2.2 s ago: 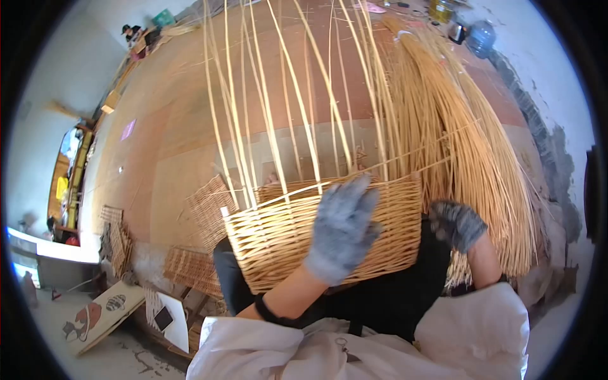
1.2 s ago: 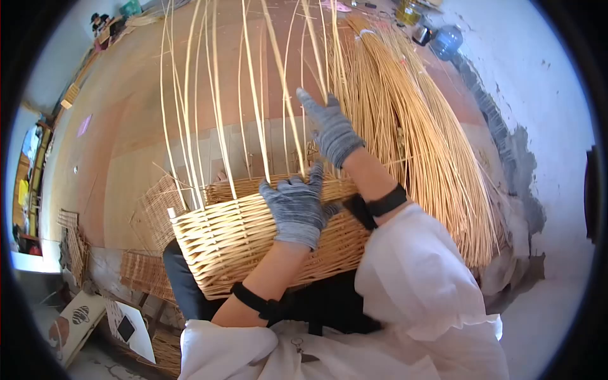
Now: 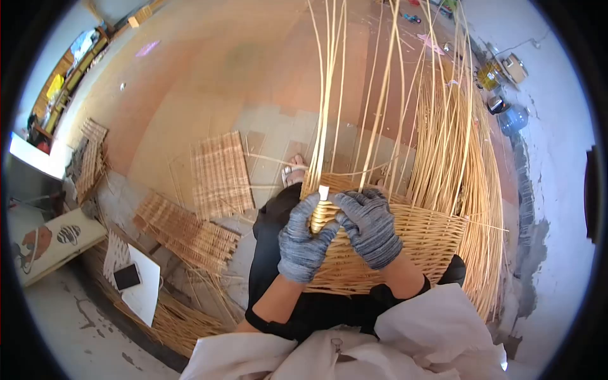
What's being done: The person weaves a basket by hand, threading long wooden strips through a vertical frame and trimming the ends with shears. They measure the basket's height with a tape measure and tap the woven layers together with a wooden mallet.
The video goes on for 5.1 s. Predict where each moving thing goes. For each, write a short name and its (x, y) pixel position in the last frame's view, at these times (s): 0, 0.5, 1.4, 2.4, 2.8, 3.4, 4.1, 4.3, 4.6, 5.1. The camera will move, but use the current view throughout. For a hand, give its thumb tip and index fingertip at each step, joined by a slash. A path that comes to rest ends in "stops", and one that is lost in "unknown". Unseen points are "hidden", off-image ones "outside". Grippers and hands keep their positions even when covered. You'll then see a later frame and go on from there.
woven wicker basket: (380, 237) (347, 248) (394, 216) (378, 255) (385, 256) (385, 256) (394, 257) (386, 257) (384, 261) (398, 260)
long wicker strip: hidden hidden hidden (177, 301) (448, 306) (465, 266) (416, 239) (416, 239) (408, 232) (456, 205)
left hand: (335, 223)/(318, 195) (293, 228)/(253, 210) (212, 285)/(210, 288) (163, 297)/(147, 279) (424, 354)/(431, 323) (412, 299)/(408, 286) (413, 240)/(411, 235) (394, 233)/(390, 226) (396, 226)/(395, 223) (466, 200)/(466, 192)
right hand: (340, 218)/(338, 199) (378, 229)/(394, 214) (478, 224)/(470, 210) (470, 266)/(483, 249) (404, 345)/(399, 329) (502, 247)/(501, 241) (469, 232)/(469, 228) (466, 239)/(467, 230) (433, 235)/(434, 222) (434, 229)/(439, 222)

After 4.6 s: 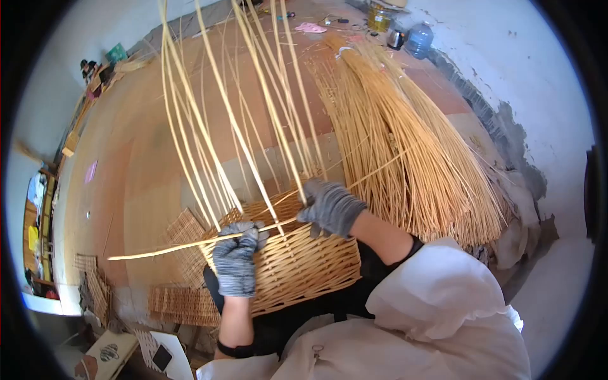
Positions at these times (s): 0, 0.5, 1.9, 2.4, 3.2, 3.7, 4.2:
woven wicker basket: (285, 255) (296, 248) (290, 253) (283, 255) (307, 235) (308, 232) (282, 243)
long wicker strip: (271, 227) (310, 179) (393, 181) (411, 173) (245, 197) (177, 277) hidden
left hand: (252, 229)/(250, 227) (310, 170)/(312, 162) (310, 186)/(307, 189) (343, 214)/(324, 196) (252, 220)/(237, 212) (247, 228)/(228, 220) (244, 224)/(230, 214)
right hand: (298, 216)/(304, 203) (300, 210)/(310, 200) (387, 178)/(387, 172) (381, 200)/(381, 190) (239, 209)/(244, 198) (210, 244)/(212, 240) (203, 177)/(203, 180)

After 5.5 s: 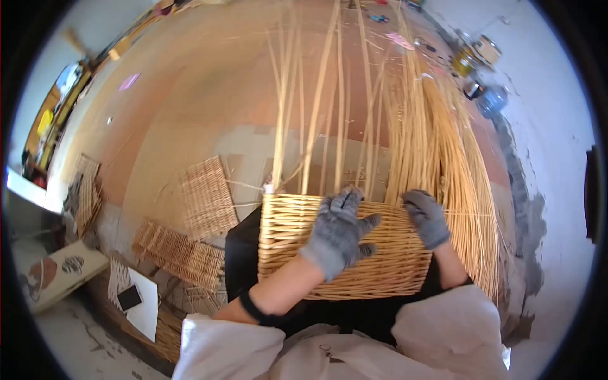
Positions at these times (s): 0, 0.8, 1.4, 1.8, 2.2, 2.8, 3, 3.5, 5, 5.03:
woven wicker basket: (344, 245) (323, 237) (332, 239) (334, 242) (315, 244) (322, 244) (341, 240) (344, 242) (361, 252) (366, 252)
long wicker strip: hidden hidden (291, 108) (281, 122) (302, 167) (317, 145) (343, 191) hidden hidden hidden
left hand: (367, 236)/(369, 199) (298, 183)/(295, 186) (302, 186)/(307, 186) (298, 194)/(300, 193) (280, 197)/(286, 185) (291, 188)/(287, 188) (289, 184)/(288, 185) (301, 169)/(277, 174) (377, 216)/(361, 212) (379, 218)/(364, 213)
right hand: (412, 203)/(406, 195) (302, 124)/(311, 142) (276, 110)/(281, 120) (249, 173)/(258, 179) (251, 183)/(253, 177) (311, 111)/(314, 98) (383, 164)/(380, 166) (346, 206)/(346, 199) (452, 276)/(452, 272) (451, 278)/(451, 275)

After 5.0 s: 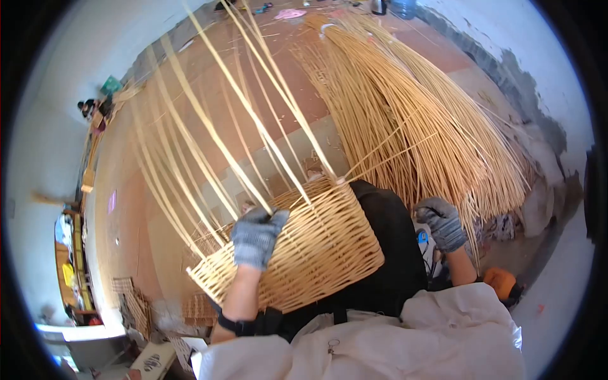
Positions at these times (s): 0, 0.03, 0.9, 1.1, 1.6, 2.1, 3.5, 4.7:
woven wicker basket: (290, 247) (293, 245) (288, 246) (282, 256) (261, 277) (270, 250) (274, 251) (272, 256)
blue tape measure: (422, 239) (422, 239) (476, 261) (482, 263) (325, 332) (309, 343) (298, 336) (336, 330)
left hand: (281, 211)/(274, 214) (282, 213)/(275, 214) (335, 290)/(336, 274) (347, 299)/(351, 282) (287, 300)/(294, 286) (230, 226)/(225, 212) (228, 227)/(220, 211) (219, 237)/(209, 220)
right hand: (423, 211)/(421, 207) (425, 213)/(423, 210) (433, 242)/(434, 238) (476, 245)/(474, 236) (321, 325)/(317, 322) (293, 327)/(296, 329) (284, 318)/(286, 318) (327, 311)/(321, 304)

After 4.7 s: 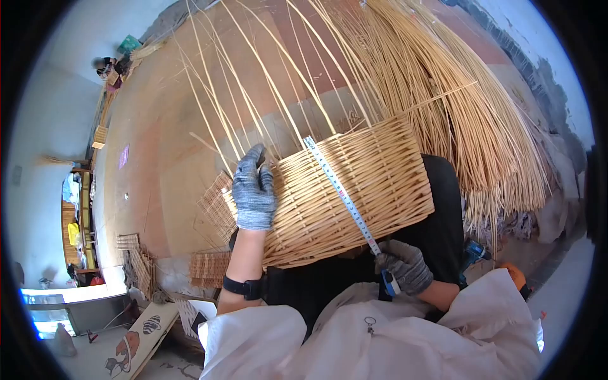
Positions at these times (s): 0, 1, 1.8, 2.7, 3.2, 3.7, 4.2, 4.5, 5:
woven wicker basket: (331, 192) (332, 191) (341, 194) (349, 185) (351, 187) (353, 185) (365, 180) (377, 182) (377, 182)
blue tape measure: (389, 283) (395, 282) (371, 290) (407, 276) (406, 277) (402, 275) (436, 271) (424, 268) (425, 268)
left hand: (271, 164)/(260, 145) (333, 138)/(330, 128) (319, 154)/(331, 137) (342, 134)/(346, 128) (346, 139)/(356, 124) (346, 140)/(358, 126) (385, 133)/(389, 110) stops
right hand: (380, 260)/(374, 253) (392, 252)/(389, 256) (360, 262)/(358, 263) (399, 245)/(395, 248) (397, 249)/(394, 253) (395, 249)/(392, 254) (431, 240)/(427, 243) (423, 236)/(424, 241) (424, 236)/(425, 242)

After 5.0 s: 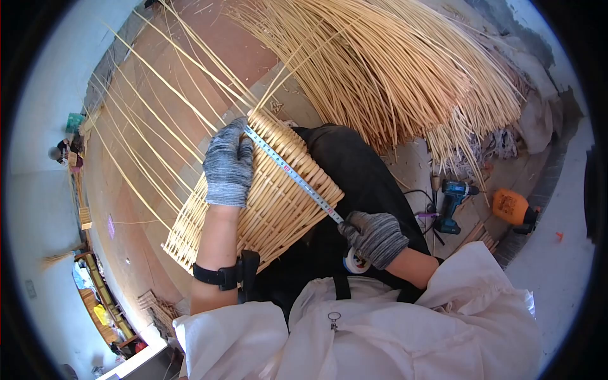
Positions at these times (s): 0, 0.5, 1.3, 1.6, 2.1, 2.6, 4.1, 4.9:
blue tape measure: (357, 260) (401, 237) (363, 248) (364, 248) (363, 248) (363, 249) (436, 183) hidden
left hand: (246, 140)/(243, 121) (260, 128)/(243, 113) (256, 128)/(246, 111) (255, 128)/(246, 111) (254, 129)/(245, 112) (256, 129)/(246, 113) (314, 230)/(324, 221) (303, 217)/(296, 208)
right hand: (343, 227)/(352, 229) (380, 208)/(379, 212) (351, 215)/(361, 215) (353, 215)/(363, 214) unknown

